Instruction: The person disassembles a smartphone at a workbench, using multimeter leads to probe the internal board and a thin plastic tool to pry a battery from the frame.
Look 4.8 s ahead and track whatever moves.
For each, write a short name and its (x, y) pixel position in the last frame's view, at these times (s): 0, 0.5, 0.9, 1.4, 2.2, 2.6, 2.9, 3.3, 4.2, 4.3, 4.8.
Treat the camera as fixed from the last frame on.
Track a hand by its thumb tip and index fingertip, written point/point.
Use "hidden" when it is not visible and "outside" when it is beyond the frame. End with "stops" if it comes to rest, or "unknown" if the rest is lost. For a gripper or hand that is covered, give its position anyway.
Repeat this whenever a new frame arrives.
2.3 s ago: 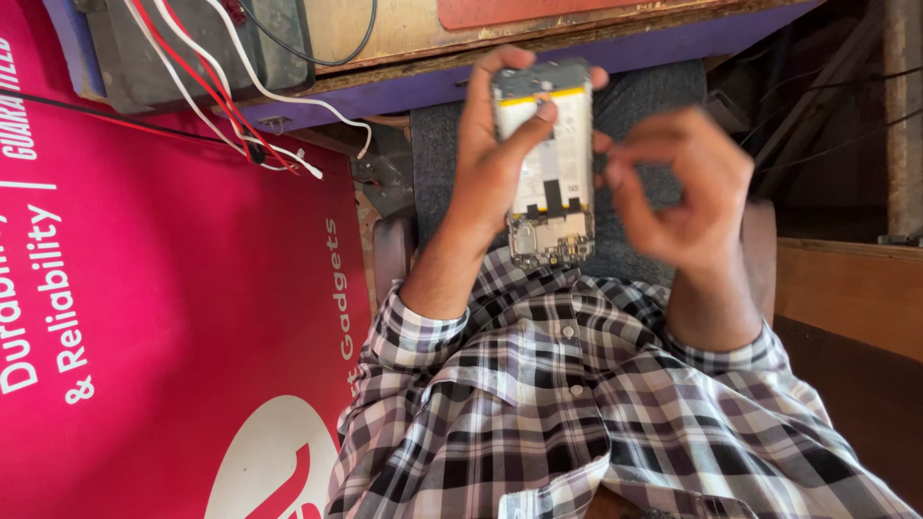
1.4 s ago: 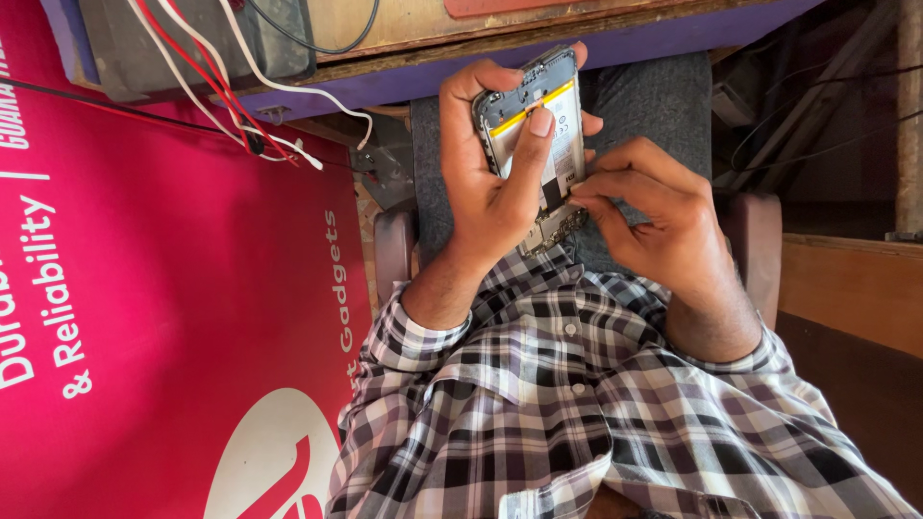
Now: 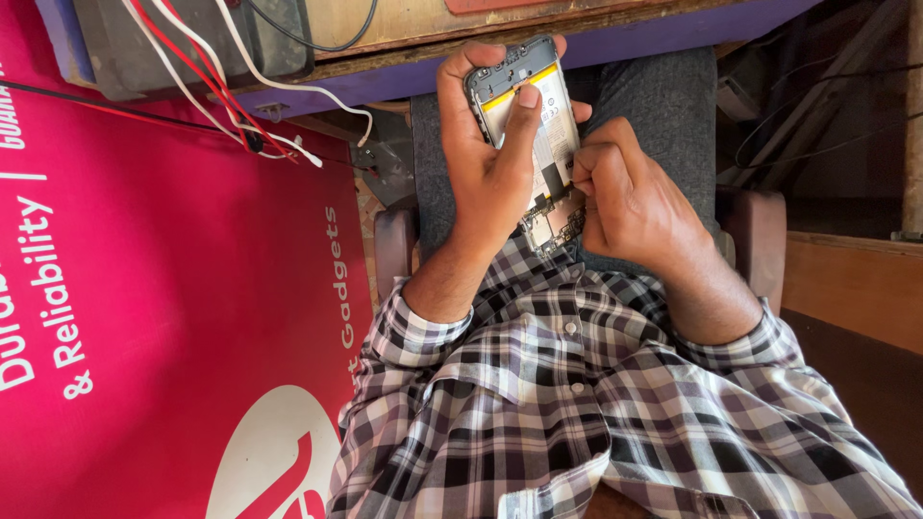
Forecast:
opened smartphone with exposed battery: (537, 144) (539, 147) (531, 141) (531, 140) (537, 141) (538, 145) (534, 145) (534, 139) (522, 131) (521, 129) (496, 119)
left hand: (530, 91)/(502, 59) (529, 89)/(501, 61) (523, 88)/(493, 58) (525, 87)/(495, 57) (530, 90)/(501, 59) (532, 92)/(507, 61) (524, 90)/(499, 48) (529, 86)/(504, 54) (517, 89)/(484, 59) (515, 88)/(481, 57) (486, 75)/(450, 43)
right hand: (600, 186)/(588, 168) (605, 180)/(589, 173) (585, 184)/(588, 167) (573, 176)/(574, 172) (582, 185)/(580, 175) (590, 182)/(584, 179) (592, 172)/(592, 166) (584, 178)/(582, 172) (597, 182)/(591, 174) (599, 182)/(593, 175) (573, 184)/(580, 183)

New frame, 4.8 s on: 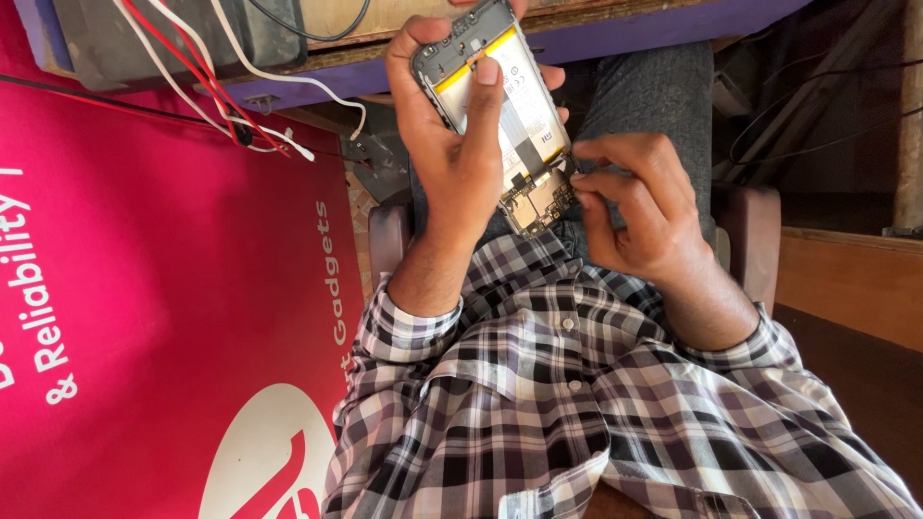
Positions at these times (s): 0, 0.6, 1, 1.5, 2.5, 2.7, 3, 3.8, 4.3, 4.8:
opened smartphone with exposed battery: (502, 115) (513, 120) (507, 118) (520, 119) (520, 116) (511, 114) (504, 110) (507, 115) (543, 124) (491, 92)
left hand: (492, 68)/(454, 33) (507, 77)/(470, 41) (497, 72)/(459, 39) (515, 89)/(475, 59) (514, 83)/(479, 52) (506, 77)/(468, 45) (495, 70)/(458, 34) (501, 83)/(457, 43) (559, 135)/(524, 121) (470, 51)/(429, 14)
right hand: (579, 183)/(586, 183) (606, 167)/(594, 161) (617, 208)/(579, 162) (614, 182)/(598, 144) (576, 169)/(595, 170) (575, 178)/(595, 174) (581, 183)/(598, 186) (591, 187)/(615, 164) (588, 148)/(585, 173) (587, 185)/(602, 208)

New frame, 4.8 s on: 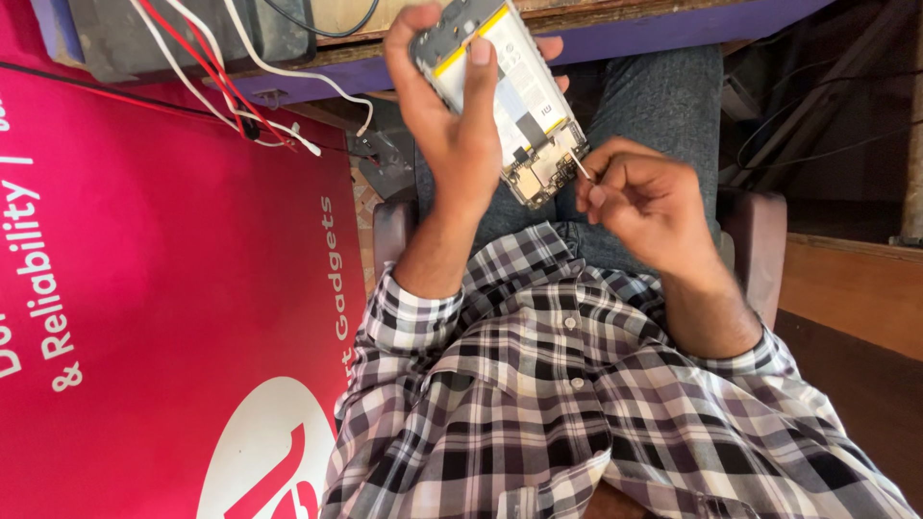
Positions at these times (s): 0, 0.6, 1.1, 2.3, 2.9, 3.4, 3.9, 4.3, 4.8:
opened smartphone with exposed battery: (505, 95) outside outside outside outside outside outside outside outside
white stretchy adhesive strip: (581, 167) (647, 60) (655, 34) (624, 6) (638, 6) (652, 14) (657, 21) (700, 18) (766, 84)
left hand: (485, 55)/(447, 18) outside (625, 17)/outside (642, 35)/outside (618, 77)/outside (619, 75)/outside (620, 77)/outside (638, 82)/outside (642, 19)/outside
right hand: (595, 190)/(610, 214) (647, 68)/(647, 99) (653, 46)/(648, 68) (635, 8)/outside outside (646, 5)/outside (657, 22)/(658, 5) outside (782, 79)/(753, 110)

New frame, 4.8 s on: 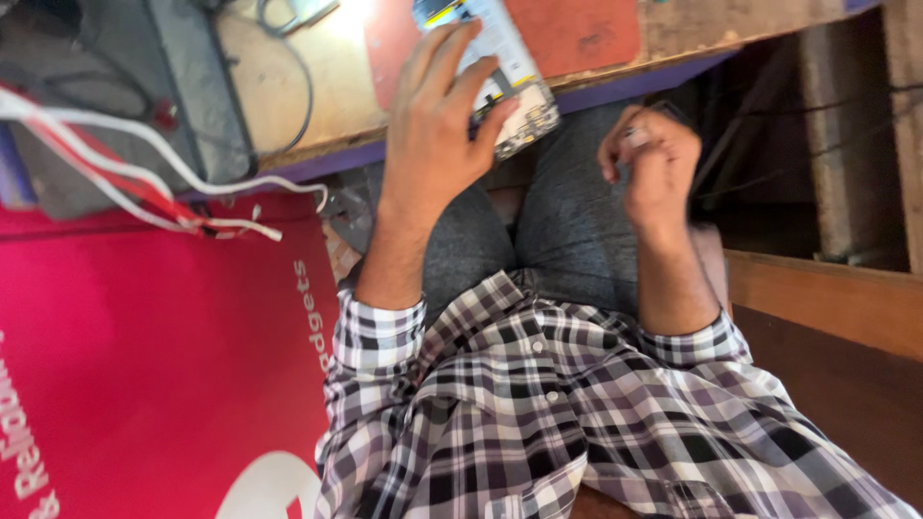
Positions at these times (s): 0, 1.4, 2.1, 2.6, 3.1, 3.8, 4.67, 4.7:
opened smartphone with exposed battery: (487, 63) (364, 129) (463, 81) stops
left hand: (509, 102)/(488, 64) (358, 170)/(327, 134) (437, 113)/(436, 76) (436, 106)/(437, 70) (439, 105)/(438, 68) stops
right hand: (642, 128)/(626, 156) (509, 122)/(529, 111) (481, 121)/(474, 110) (476, 126)/(474, 121) (483, 113)/(480, 99) (477, 105)/(477, 88) (489, 117)/(490, 110) (487, 115)/(493, 111)

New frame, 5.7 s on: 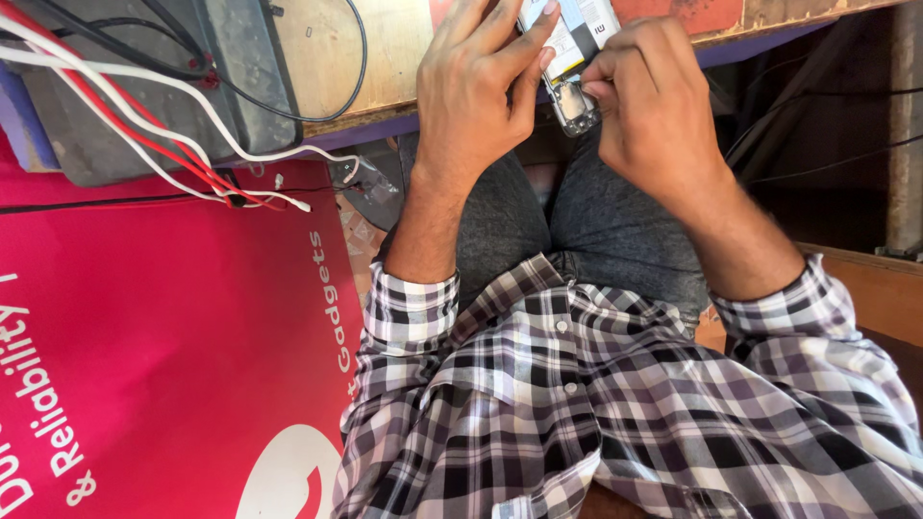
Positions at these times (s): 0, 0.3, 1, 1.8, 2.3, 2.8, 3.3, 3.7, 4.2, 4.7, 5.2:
white stretchy adhesive strip: (575, 81) (579, 90) (598, 111) (590, 86) (608, 86) (614, 98) (625, 108) (588, 143) (581, 163) (657, 149) (627, 176)
right hand: (599, 85)/(604, 79) (600, 103)/(610, 95) (638, 127)/(644, 138) (640, 94)/(653, 96) (671, 93)/(677, 99) (680, 133)/(694, 132) (705, 157)/(709, 159) (625, 228)/(620, 241) (590, 288)/(597, 292) (780, 258)/(796, 262) (760, 351)/(736, 345)

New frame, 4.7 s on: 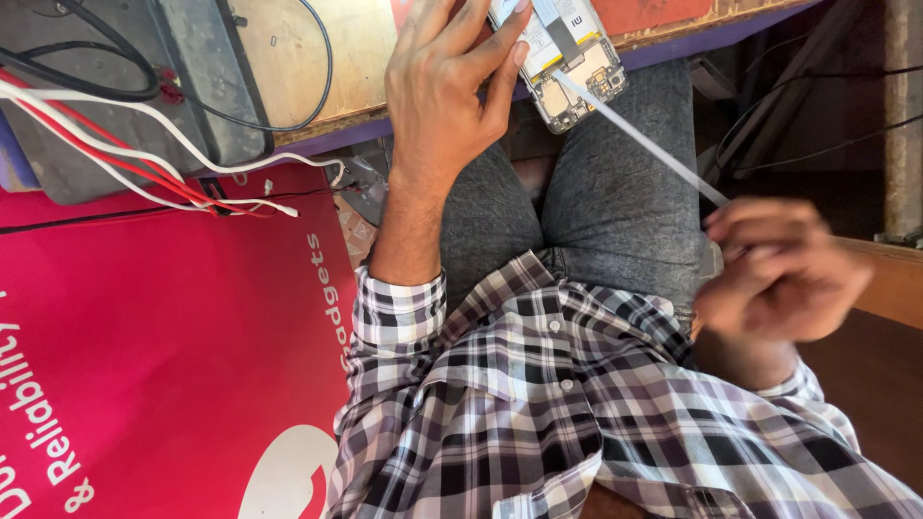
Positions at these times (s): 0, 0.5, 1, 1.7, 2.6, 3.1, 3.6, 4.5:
white stretchy adhesive strip: (640, 138) (612, 165) (618, 133) (562, 93) (599, 103) (570, 144) (641, 127) (655, 147)
right hand: (764, 246)/(780, 249) (746, 338)/(723, 333) (728, 198)/(728, 203) (572, 110)/(593, 124) (640, 131)/(663, 169) (586, 214)/(613, 241) (720, 187)/(738, 226) (783, 227)/(802, 257)

